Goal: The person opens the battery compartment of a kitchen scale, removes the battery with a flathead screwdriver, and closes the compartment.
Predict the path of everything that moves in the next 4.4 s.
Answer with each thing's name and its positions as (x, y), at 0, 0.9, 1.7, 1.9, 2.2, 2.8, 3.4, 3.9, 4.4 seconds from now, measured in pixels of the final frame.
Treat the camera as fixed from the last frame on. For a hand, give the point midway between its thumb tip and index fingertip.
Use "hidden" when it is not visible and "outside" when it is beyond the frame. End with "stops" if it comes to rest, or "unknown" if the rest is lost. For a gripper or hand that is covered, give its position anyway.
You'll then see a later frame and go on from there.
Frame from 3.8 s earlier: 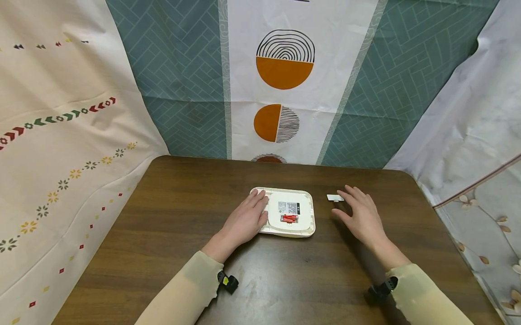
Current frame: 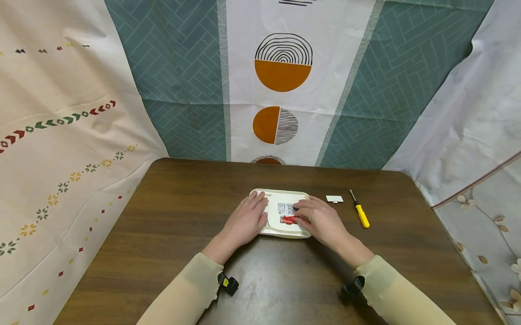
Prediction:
red battery: (290, 218) (296, 217) (310, 215) (314, 214) (320, 214) (339, 213) (344, 215) stops
right hand: (294, 220) (299, 217) (313, 220) (317, 219) (325, 219) (343, 219) (349, 221) (346, 223) (346, 224)

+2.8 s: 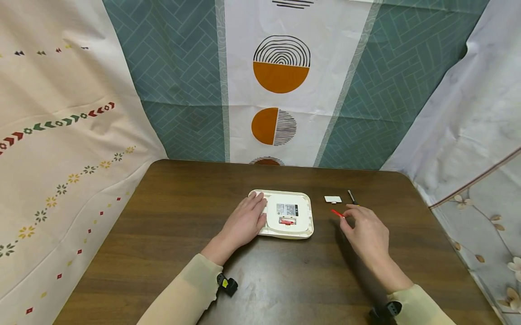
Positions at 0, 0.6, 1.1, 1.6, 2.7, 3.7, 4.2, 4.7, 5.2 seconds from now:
right hand: (342, 219) (348, 221) (344, 223) (344, 224) (344, 224) (341, 215) (334, 210) (322, 208) (312, 210)

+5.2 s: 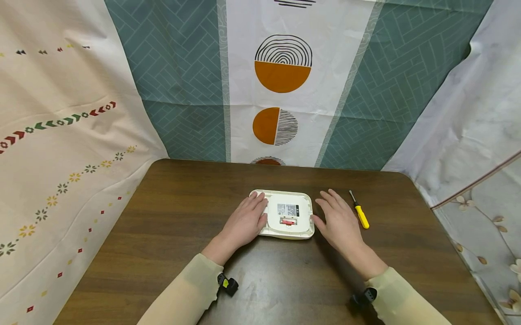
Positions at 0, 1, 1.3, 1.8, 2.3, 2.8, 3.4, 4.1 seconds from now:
right hand: (313, 210) (295, 215) (290, 217) (285, 221) stops

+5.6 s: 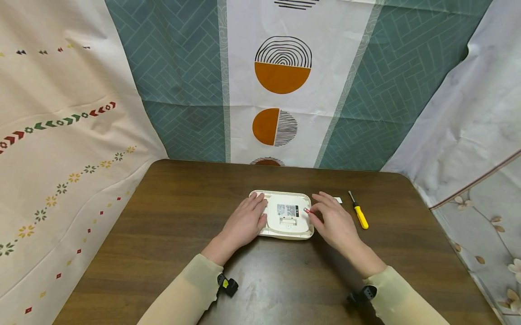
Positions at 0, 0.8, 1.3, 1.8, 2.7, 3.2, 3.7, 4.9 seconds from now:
red battery: (309, 211) (320, 209) (329, 208) (336, 207) (345, 211) stops
right hand: (308, 216) (321, 214) (330, 212) (337, 212) (347, 215) stops

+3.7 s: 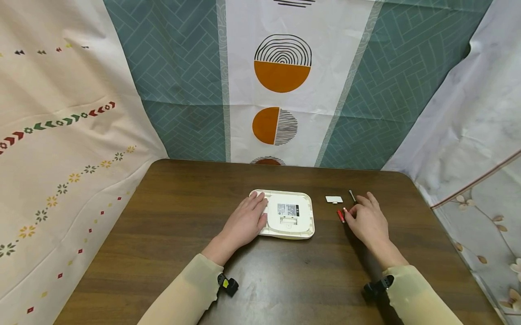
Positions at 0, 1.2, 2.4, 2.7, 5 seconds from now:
right hand: (347, 217) (346, 217) (339, 203) (336, 203) (329, 202)

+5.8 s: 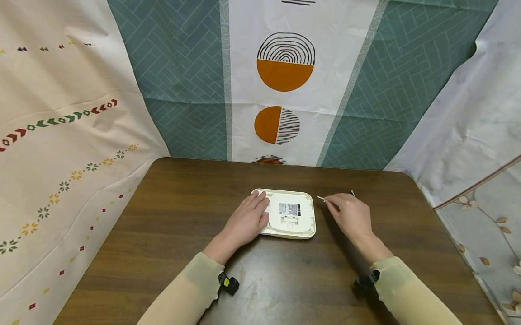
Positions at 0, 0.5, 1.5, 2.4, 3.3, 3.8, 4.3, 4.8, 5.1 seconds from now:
white battery cover: (322, 199) (316, 201) (296, 212) (289, 218) stops
right hand: (323, 201) (317, 205) (299, 215) (289, 222) (287, 223) (291, 225) (293, 234) stops

